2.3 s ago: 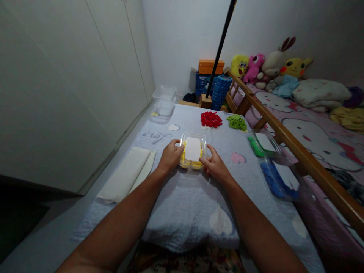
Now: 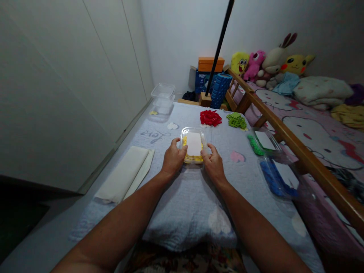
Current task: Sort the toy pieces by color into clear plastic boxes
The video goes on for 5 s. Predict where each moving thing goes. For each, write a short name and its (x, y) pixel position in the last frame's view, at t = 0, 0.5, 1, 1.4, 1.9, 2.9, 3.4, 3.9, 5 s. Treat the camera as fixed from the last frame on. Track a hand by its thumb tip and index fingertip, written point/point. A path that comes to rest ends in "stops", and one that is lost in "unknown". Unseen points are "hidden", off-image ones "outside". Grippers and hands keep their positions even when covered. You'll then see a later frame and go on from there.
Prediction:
clear plastic box of yellow pieces: (193, 146) (193, 145) (193, 145) (193, 145) (193, 143) (192, 135) (189, 129) stops
left hand: (186, 146)/(181, 140) (185, 147)/(181, 140) (185, 147)/(181, 140) (186, 147)/(181, 140) (185, 144)/(178, 137) (184, 140)/(177, 133) (179, 132)/(175, 126) stops
right hand: (202, 151)/(205, 145) (201, 151)/(205, 144) (201, 151)/(205, 143) (201, 150)/(205, 143) (204, 149)/(205, 143) (203, 153)/(203, 146) (227, 127)/(237, 121) (228, 121)/(241, 115) (228, 128)/(231, 126)

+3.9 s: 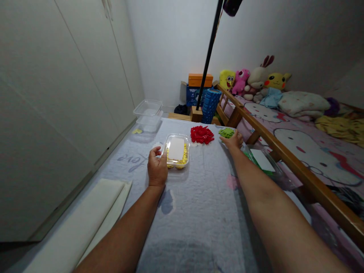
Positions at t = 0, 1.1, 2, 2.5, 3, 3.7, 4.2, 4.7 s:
bunch of lime green gear pieces: (227, 133) (226, 139) (213, 180) (213, 180) (213, 180) (213, 178) (207, 185) (202, 194)
right hand: (220, 138)/(234, 130) (221, 146)/(224, 143) (216, 142)/(219, 141) (216, 138)/(222, 134) (217, 145)/(220, 143) (218, 160)/(216, 157) (206, 169)/(207, 160) (195, 161)/(195, 158)

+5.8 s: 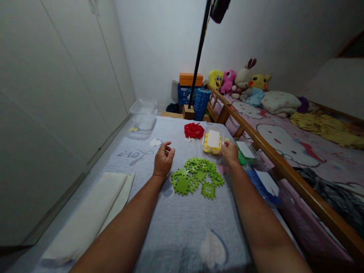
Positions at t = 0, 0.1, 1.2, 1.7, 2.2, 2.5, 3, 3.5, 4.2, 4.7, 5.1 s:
clear plastic box of yellow pieces: (209, 143) (214, 143) (218, 131) (223, 129) (225, 130) (226, 131) (227, 132) stops

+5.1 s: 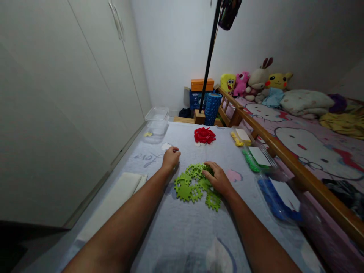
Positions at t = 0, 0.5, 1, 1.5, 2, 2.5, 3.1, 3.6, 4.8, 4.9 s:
bunch of lime green gear pieces: (197, 184) (197, 184) (197, 184) (197, 184) (197, 184) (197, 184) (204, 184) (204, 188) (197, 191) (197, 191)
empty clear plastic clamshell box: (157, 115) (157, 115) (157, 115) (157, 115) (157, 114) (169, 149) (170, 156) (170, 156) (174, 156) (175, 157)
left hand: (178, 154)/(179, 151) (165, 144)/(164, 139) (165, 134)/(164, 127) (164, 130)/(165, 125) (165, 136)/(166, 126) (176, 172)/(179, 158) (195, 185)/(194, 173) (199, 182)/(197, 172) (167, 162)/(161, 154) (168, 163)/(162, 155)
right hand: (204, 171)/(203, 165) (212, 165)/(211, 163) (212, 165)/(211, 164) (212, 166)/(210, 165) (212, 166)/(210, 166) (212, 167)/(210, 166) (210, 168)/(208, 166) (206, 173)/(202, 170) (202, 167)/(200, 165) (199, 164)/(197, 162)

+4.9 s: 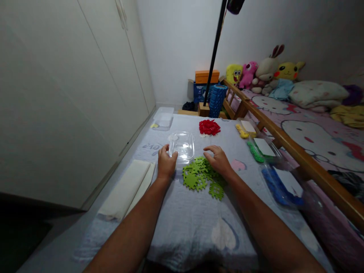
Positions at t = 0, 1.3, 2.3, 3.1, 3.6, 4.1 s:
left hand: (175, 152)/(169, 145) (174, 151)/(173, 145) (170, 149)/(172, 145) (166, 148)/(169, 143) (162, 149)/(162, 144) (167, 152)/(165, 146)
right hand: (204, 153)/(202, 151) (196, 137)/(195, 133) (195, 148)/(193, 128) (191, 149)/(190, 151) (184, 158)/(187, 149) (192, 163)/(192, 161)

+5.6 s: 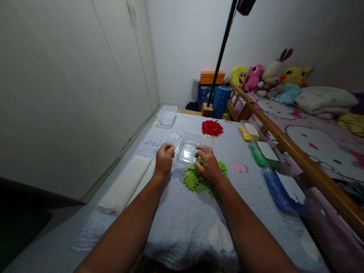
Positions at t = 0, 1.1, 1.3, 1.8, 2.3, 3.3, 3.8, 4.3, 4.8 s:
left hand: (174, 148)/(174, 151) (180, 152)/(182, 149) stops
right hand: (197, 161)/(194, 159) (206, 161)/(205, 161) (206, 161)/(205, 161) (212, 169)/(212, 166) (213, 164)/(211, 164) (213, 163)/(212, 163) (212, 161)/(211, 162) (211, 161)/(209, 161) (210, 154)/(209, 151)

